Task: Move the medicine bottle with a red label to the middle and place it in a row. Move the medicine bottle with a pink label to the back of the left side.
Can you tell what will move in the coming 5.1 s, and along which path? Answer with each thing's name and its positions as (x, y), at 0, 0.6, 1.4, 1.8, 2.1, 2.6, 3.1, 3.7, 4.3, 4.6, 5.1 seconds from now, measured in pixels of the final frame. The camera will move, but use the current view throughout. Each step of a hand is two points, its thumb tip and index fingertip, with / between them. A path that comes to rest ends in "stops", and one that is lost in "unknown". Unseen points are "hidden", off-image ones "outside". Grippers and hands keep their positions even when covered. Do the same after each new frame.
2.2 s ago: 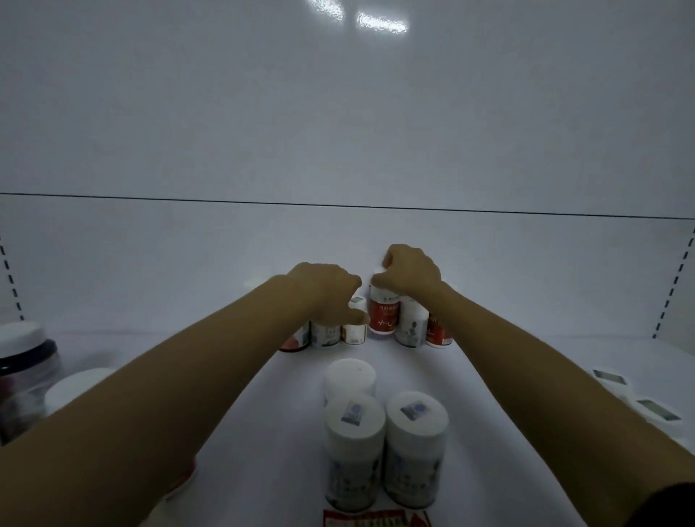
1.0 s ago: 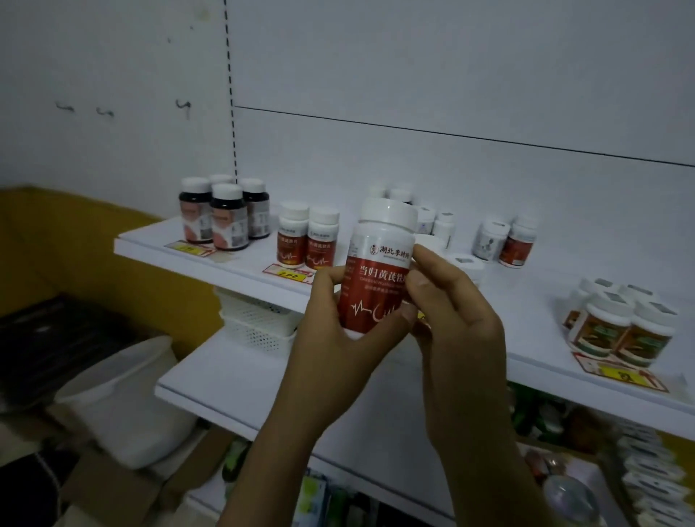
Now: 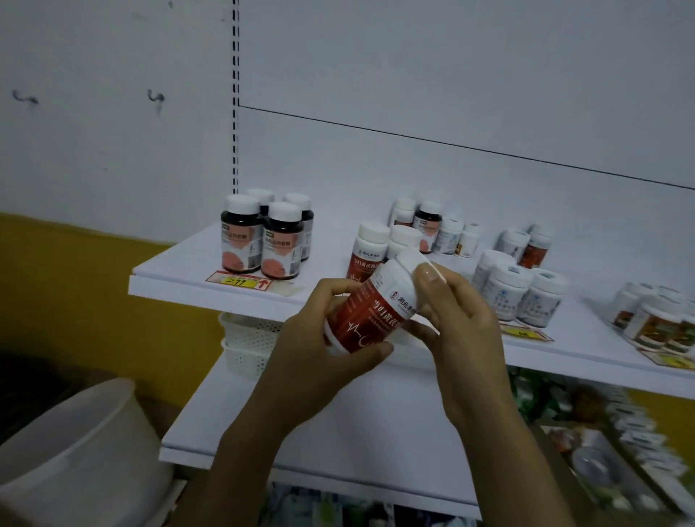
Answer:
white bottle with red label: (378, 303) (392, 171) (363, 231) (369, 233) stops
dark bottle with pink label: (427, 226) (427, 226) (427, 226) (427, 226) (427, 226) (427, 226) (427, 226) (427, 226) (427, 226) (430, 229) (439, 188)
left hand: (393, 348)/(369, 293) (372, 265)/(337, 225) (379, 270)/(364, 255) (374, 270)/(361, 258) (376, 271)/(362, 258) (379, 272)/(358, 253) (386, 274)/(357, 250) (445, 214)/(427, 161) (457, 224)/(451, 198) (462, 229)/(450, 207) (449, 196)/(422, 163)
right hand: (421, 269)/(410, 255) (403, 136)/(421, 142) (362, 219)/(366, 219) (390, 185)/(394, 195) (422, 237)/(429, 237) (385, 273)/(408, 243) (390, 262)/(419, 238) (433, 183)/(448, 172) (438, 211)/(439, 194) (429, 212)/(433, 199) (434, 159)/(442, 155)

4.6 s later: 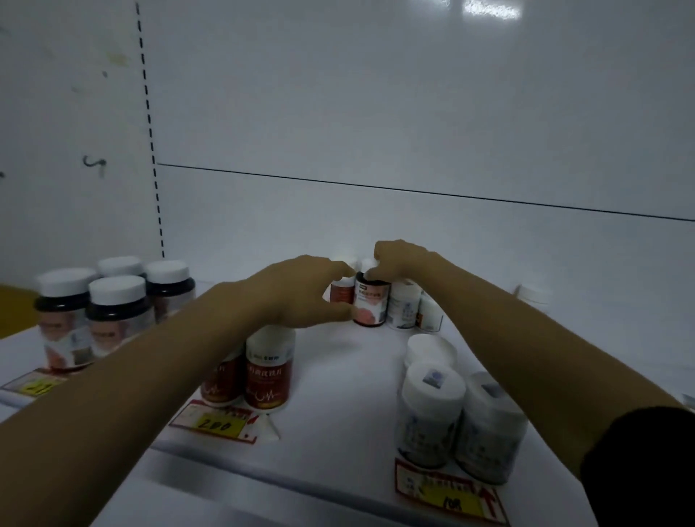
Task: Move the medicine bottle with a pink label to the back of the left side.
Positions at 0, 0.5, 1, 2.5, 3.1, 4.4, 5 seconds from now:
dark bottle with pink label: (370, 296) (362, 245) (262, 199) (141, 194) (158, 257) (147, 282) (156, 261)
left hand: (363, 309)/(361, 273) (354, 259)/(328, 215) (277, 232)/(254, 202) (142, 222)/(141, 182) (152, 280)/(168, 251) (139, 270)/(161, 285) (141, 228)/(158, 236)
right hand: (363, 275)/(377, 256) (350, 209)/(366, 203) (265, 150)/(277, 160) (146, 161)/(176, 151) (149, 226)/(174, 228) (138, 245)/(158, 251) (138, 221)/(171, 217)

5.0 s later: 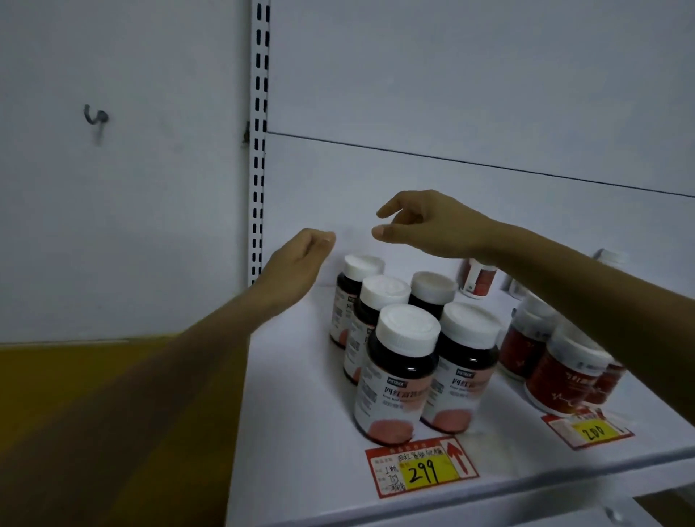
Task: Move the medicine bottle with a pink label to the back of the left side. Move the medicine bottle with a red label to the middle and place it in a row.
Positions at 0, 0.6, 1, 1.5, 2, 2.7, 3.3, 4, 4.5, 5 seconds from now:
white bottle with red label: (478, 277) (478, 277) (478, 277) (478, 277) (480, 270) (630, 211) (668, 237) (562, 291) (557, 302) (559, 305)
left hand: (332, 232)/(336, 240) (692, 286)/(634, 253) outside/(631, 271) (567, 260)/(533, 239) (522, 262)/(497, 237) (661, 217)/(627, 196) (691, 271)/(656, 226) (631, 313)/(547, 286) (636, 318)/(538, 298) (642, 323)/(547, 301)
right hand: (371, 226)/(375, 215) outside outside (521, 249)/(511, 226) (484, 250)/(486, 238) (668, 178)/(642, 165) outside/(677, 192) (571, 290)/(549, 265) (570, 294)/(545, 284) (573, 288)/(536, 303)

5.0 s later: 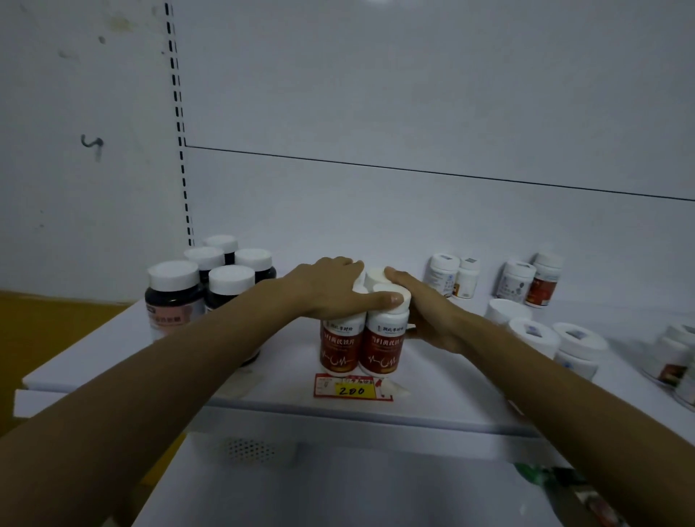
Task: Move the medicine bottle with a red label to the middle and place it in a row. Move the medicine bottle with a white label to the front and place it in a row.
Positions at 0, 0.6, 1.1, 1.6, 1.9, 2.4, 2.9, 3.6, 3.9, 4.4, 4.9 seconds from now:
white bottle with red label: (381, 287) (378, 287) (389, 275) (390, 297) stops
white bottle with white label: (514, 281) (514, 281) (514, 281) (514, 281) (514, 281) (514, 286) (535, 254) (634, 239) (616, 248) (609, 270) (558, 322)
left hand: (399, 296)/(363, 281) (392, 298)/(363, 259) (413, 281)/(399, 250) (536, 257)/(509, 213) (592, 277)/(562, 238) (558, 304)/(528, 276) (568, 289)/(542, 236) (665, 280)/(621, 219) (623, 293)/(583, 233) (572, 288)/(514, 255) (550, 372)/(506, 296)
right hand: (385, 270)/(367, 285) (383, 271)/(368, 289) (387, 246)/(377, 261) (514, 228)/(506, 226) (565, 267)/(554, 247) (523, 285)/(502, 262) (550, 262)/(534, 235) (674, 225)/(631, 206) (646, 251)/(608, 236) (606, 267)/(596, 258) (563, 318)/(547, 318)

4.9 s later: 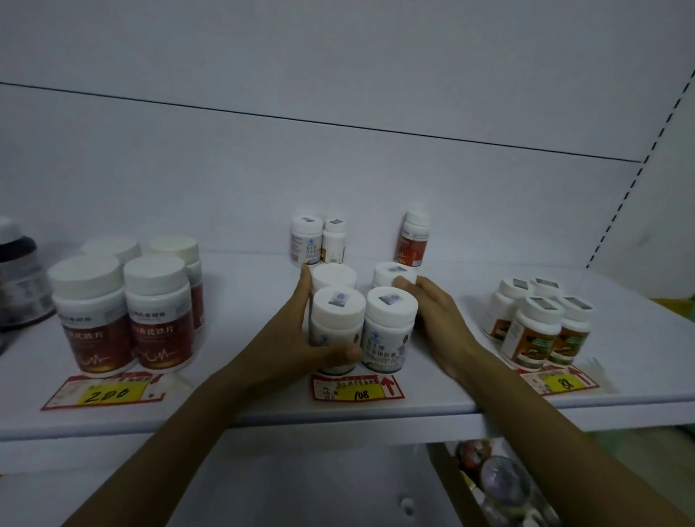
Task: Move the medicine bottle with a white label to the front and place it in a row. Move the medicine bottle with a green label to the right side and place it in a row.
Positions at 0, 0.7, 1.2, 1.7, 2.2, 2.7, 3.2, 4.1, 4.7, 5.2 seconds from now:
white bottle with white label: (393, 285) (376, 285) stops
white bottle with green and orange label: (333, 241) (333, 241) (333, 241) (333, 241) (337, 239) (345, 203) (475, 166) (499, 246) (477, 275) (484, 274)
left hand: (360, 343)/(317, 260) (359, 340)/(330, 265) (350, 317)/(324, 263) (287, 261)/(280, 260) (284, 268)/(280, 262) (265, 221)/(267, 208) (501, 207)/(472, 138) (508, 269)/(460, 261) (487, 274)/(462, 267) (498, 283)/(479, 284)
right hand: (396, 280)/(386, 281) (401, 283)/(384, 287) (418, 265)/(394, 281) (334, 230)/(339, 211) (330, 227)/(342, 214) (364, 182)/(370, 154) (509, 150)/(490, 129) (509, 241)/(500, 219) (488, 259)/(478, 269) (494, 260)/(480, 258)

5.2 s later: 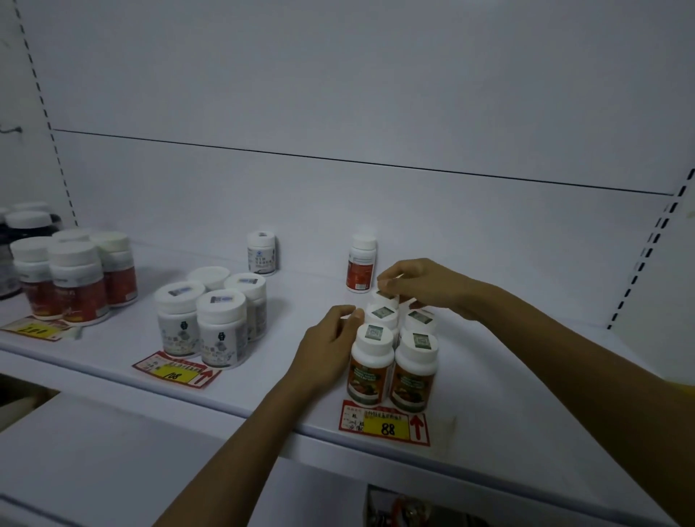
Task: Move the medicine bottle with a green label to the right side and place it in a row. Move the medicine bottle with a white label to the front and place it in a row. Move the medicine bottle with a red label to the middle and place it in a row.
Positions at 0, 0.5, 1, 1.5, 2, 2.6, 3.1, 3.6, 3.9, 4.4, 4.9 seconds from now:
white bottle with green and orange label: (383, 302) (381, 319) stops
white bottle with white label: (262, 252) (262, 252) (262, 252) (262, 252) (256, 257) (252, 249) (257, 267) (248, 270) (245, 268) (245, 268) hidden
white bottle with red label: (362, 263) (362, 263) (362, 263) (362, 263) (362, 263) (362, 263) (362, 263) (362, 263) (362, 263) (361, 268) (290, 216)
left hand: (358, 308)/(363, 309) (360, 246)/(367, 253) (256, 207)/(258, 200) (226, 235)/(234, 228) (234, 257)/(231, 246) (237, 252)/(238, 233) (221, 244)/(249, 253) (207, 236)/(251, 254) (212, 228)/(246, 244) (279, 196)/(290, 193) (285, 211)/(264, 179)
right hand: (378, 286)/(375, 283) (376, 240)/(372, 235) (303, 202)/(307, 198) (257, 233)/(264, 215) (242, 244)/(255, 235) (229, 219)/(248, 231) (229, 264)/(247, 256) (224, 260)/(238, 261) (266, 230)/(289, 227) (342, 243)/(362, 230) (282, 178)/(286, 174)

